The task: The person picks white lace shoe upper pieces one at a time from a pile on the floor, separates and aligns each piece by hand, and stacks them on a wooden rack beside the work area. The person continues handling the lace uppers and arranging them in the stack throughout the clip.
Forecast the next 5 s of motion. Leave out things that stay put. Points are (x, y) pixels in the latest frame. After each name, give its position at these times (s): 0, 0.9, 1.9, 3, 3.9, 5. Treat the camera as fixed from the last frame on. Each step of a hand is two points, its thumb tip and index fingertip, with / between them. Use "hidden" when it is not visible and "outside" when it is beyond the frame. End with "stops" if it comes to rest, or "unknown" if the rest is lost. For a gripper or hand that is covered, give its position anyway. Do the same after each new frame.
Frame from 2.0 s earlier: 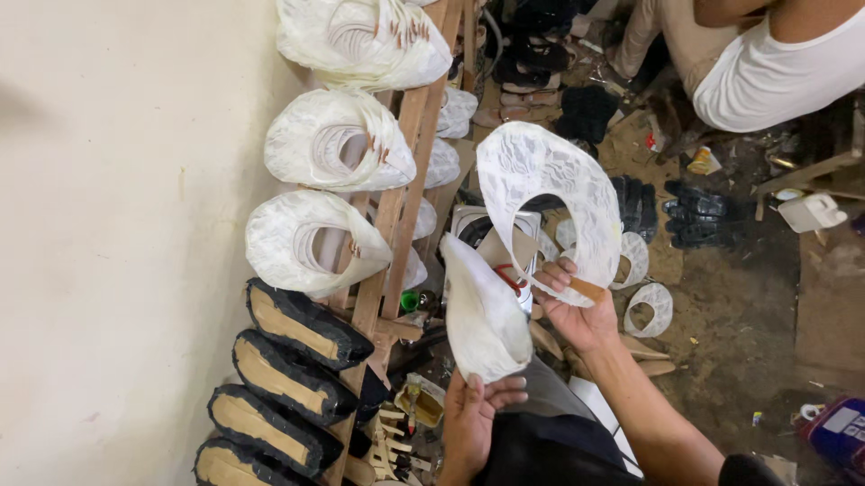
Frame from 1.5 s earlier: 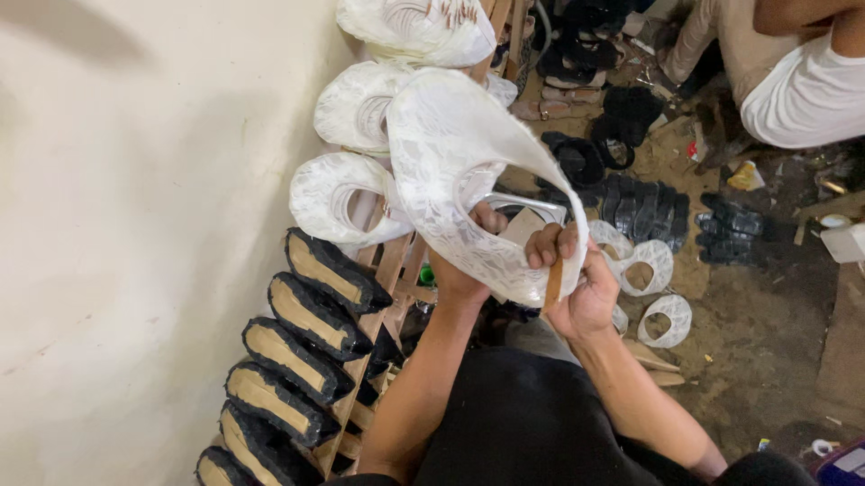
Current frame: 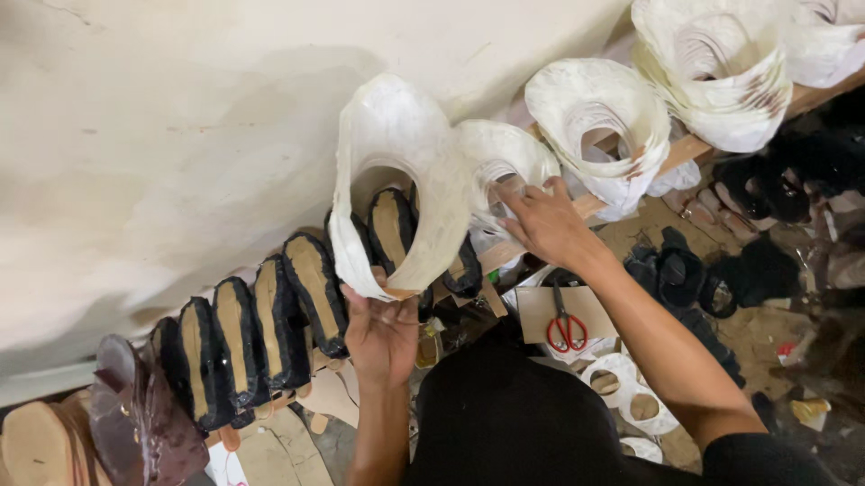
white lace shoe upper: (399, 189) (456, 196) (391, 166) (501, 189) (502, 161) (502, 161)
white lace shoe upper: hidden hidden (631, 97) (602, 126) stops
left hand: (349, 293)/(367, 276) (410, 274)/(436, 254) (343, 288)/(361, 277) (436, 268)/(455, 232) (513, 368)/(523, 360) (438, 423)/(444, 416)
right hand: (505, 217)/(495, 183) (547, 286)/(544, 259) (596, 212)/(596, 191) (496, 281)/(500, 254) (593, 256)/(595, 241) (537, 246)/(539, 246)

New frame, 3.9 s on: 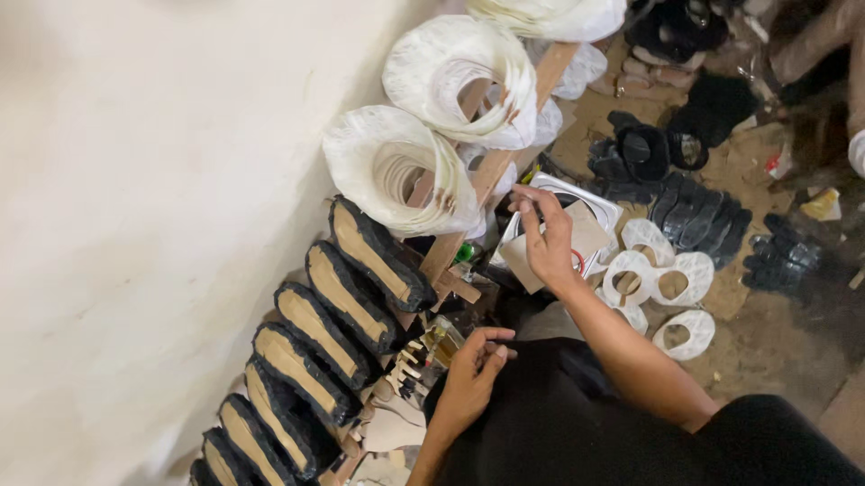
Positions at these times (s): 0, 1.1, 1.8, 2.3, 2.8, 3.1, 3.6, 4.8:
white lace shoe upper: hidden hidden (592, 204) (637, 219) (638, 255) (570, 266) (629, 194) (451, 305)
white lace shoe upper: hidden hidden (553, 170) (569, 182) (568, 209) (465, 263) (337, 293) (337, 293)
white lace shoe upper: hidden (487, 208) (531, 222) (562, 273) (522, 321) (367, 319) (311, 331) (280, 368)
left hand: (503, 350)/(509, 336) (483, 415)/(486, 405) (494, 404)/(499, 395) (563, 341)/(546, 292) (523, 405)/(520, 353) (359, 373)/(346, 344) (287, 375)/(262, 363) (399, 347)/(354, 303)
right hand: (521, 209)/(515, 194) (490, 207)/(493, 205) (569, 226)/(579, 218) (630, 331)/(634, 311) (629, 353)/(658, 296) (587, 293)/(588, 256) (661, 228)/(650, 202) (571, 285)/(560, 208)

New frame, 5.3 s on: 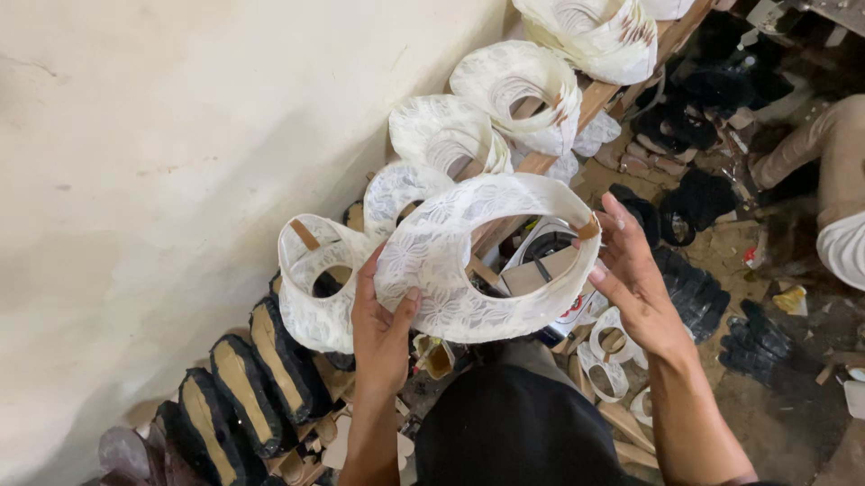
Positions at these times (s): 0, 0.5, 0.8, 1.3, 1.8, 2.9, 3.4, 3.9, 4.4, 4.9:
white lace shoe upper: (484, 257) (441, 296) (436, 299) (460, 237) (574, 46) (513, 86) stops
white lace shoe upper: (401, 193) (401, 193) (401, 193) (401, 193) (401, 193) (402, 201) (413, 153) (462, 58) outside outside
white lace shoe upper: (324, 281) (324, 281) (324, 281) (324, 281) (324, 281) (322, 273) (327, 277) (294, 252) (396, 237) (424, 206)
white lace shoe upper: hidden hidden hidden hidden hidden hidden hidden hidden (348, 253) (381, 216)
left hand: (417, 292)/(391, 245) (380, 305)/(349, 258) (373, 296)/(342, 251) (346, 272)/(358, 233) (419, 236)/(425, 215) (390, 280)/(349, 245) (359, 280)/(329, 251) (309, 262)/(278, 241) (320, 242)/(330, 227) (359, 183)/(367, 171)
right hand: (586, 272)/(601, 202) (536, 338)/(504, 298) (531, 341)/(507, 313) (555, 311)/(552, 296) (597, 168)/(596, 155) (430, 271)/(415, 236) (504, 223)/(486, 211) (542, 154)/(526, 136) (626, 13)/outside (590, 15)/outside

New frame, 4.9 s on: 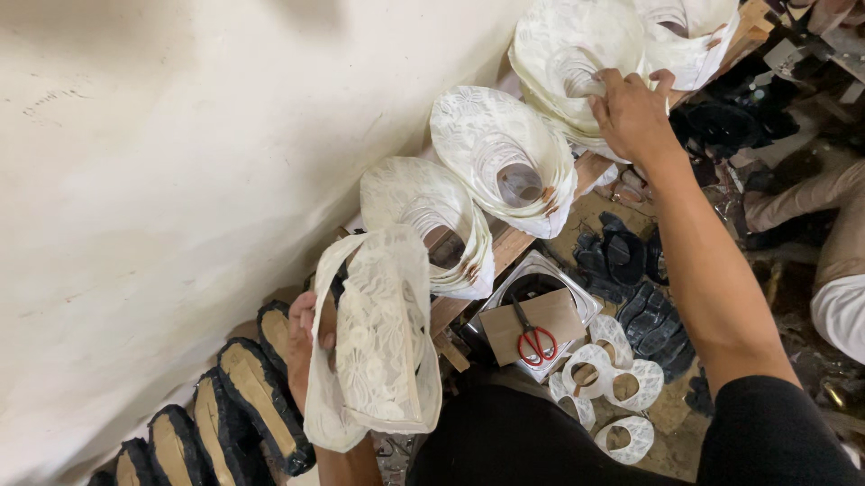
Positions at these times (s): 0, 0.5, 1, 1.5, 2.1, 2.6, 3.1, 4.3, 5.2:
white lace shoe upper: (581, 61) (588, 72) (588, 72) (588, 72) (582, 71) (602, 40) (498, 156) stops
white lace shoe upper: (383, 331) (451, 298) (496, 242) (391, 258) (373, 275) (366, 290) (389, 254) (577, 57) (592, 74)
white lace shoe upper: (328, 351) (380, 321) (410, 376) (396, 398) (380, 421) (380, 431) (395, 383) (393, 337) (461, 313)
left hand: (306, 311)/(317, 292) (316, 307)/(340, 295) (362, 367)/(410, 304) (360, 319)/(379, 341) (335, 341)/(362, 342) (334, 353)/(362, 359) (353, 309)/(375, 298) (363, 313)/(378, 281) (443, 282)/(448, 285)
right hand: (595, 96)/(599, 77) (515, 321)/(504, 252) (633, 272)/(604, 249) (535, 362)/(545, 282) (622, 148)/(622, 105) (648, 48)/(647, 40) (535, 190)/(525, 155) (587, 99)/(595, 67) (526, 439)/(523, 398)

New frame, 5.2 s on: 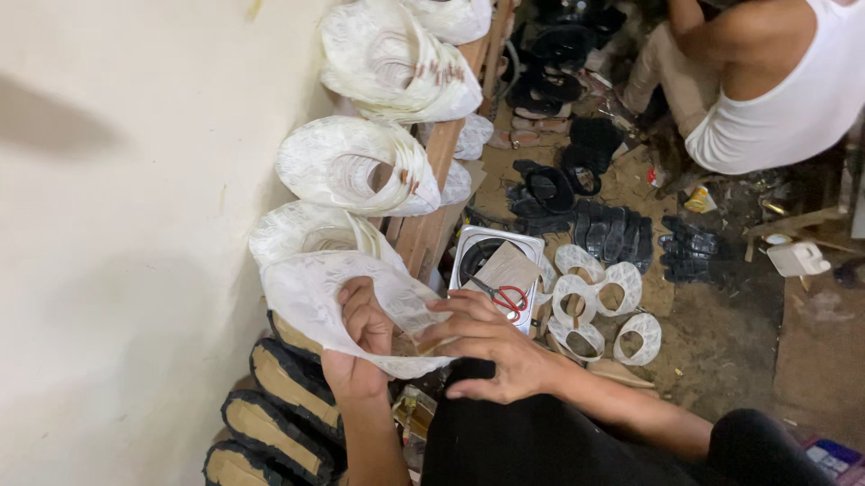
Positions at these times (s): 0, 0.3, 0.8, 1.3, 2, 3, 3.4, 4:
white lace shoe upper: (354, 311) (489, 267) (490, 283) (489, 287) (511, 285) (535, 250) (519, 257) (571, 162)
left hand: (333, 294)/(339, 294) (395, 309)/(413, 266) (447, 299)/(437, 264) (440, 308)/(434, 274) (440, 295)/(430, 259) (453, 253)/(456, 229) (438, 251)/(443, 232) (451, 316)/(454, 295)
right hand: (453, 382)/(435, 351) (538, 326)/(522, 301) (616, 297)/(561, 282) (611, 334)/(547, 302) (636, 326)/(592, 288) (646, 287)/(618, 265) (623, 297)/(609, 262) (535, 264)/(535, 241)

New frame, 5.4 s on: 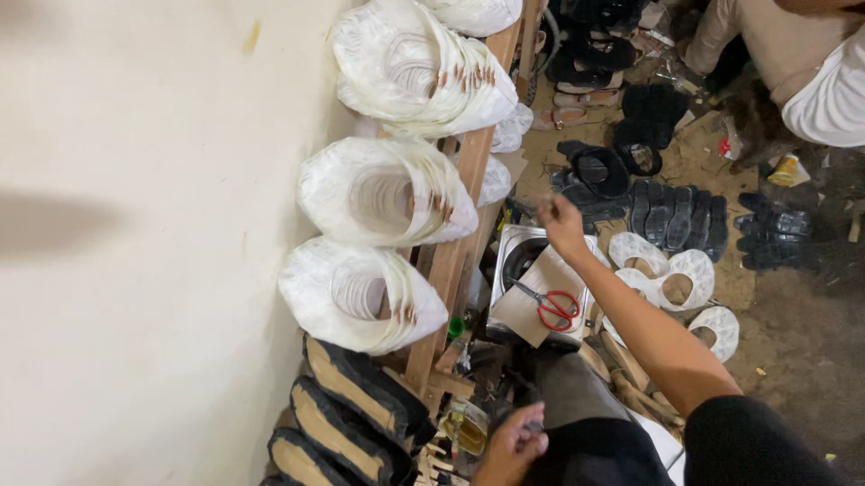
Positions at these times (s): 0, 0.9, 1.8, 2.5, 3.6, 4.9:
white lace shoe upper: (493, 180) (493, 208) (574, 300) (586, 409) (555, 420) (411, 330)
white lace shoe upper: (511, 128) (511, 128) (630, 285) outside (671, 478) (653, 184)
left hand: (545, 436)/(540, 402) (545, 425)/(537, 401) (543, 408)/(547, 387) (541, 439)/(540, 409) (547, 436)/(552, 399) (413, 429)/(420, 396)
right hand: (538, 203)/(534, 193) (487, 206)/(489, 195) (612, 339)/(608, 314) outside (653, 429)/(637, 408) (645, 297)/(643, 277)

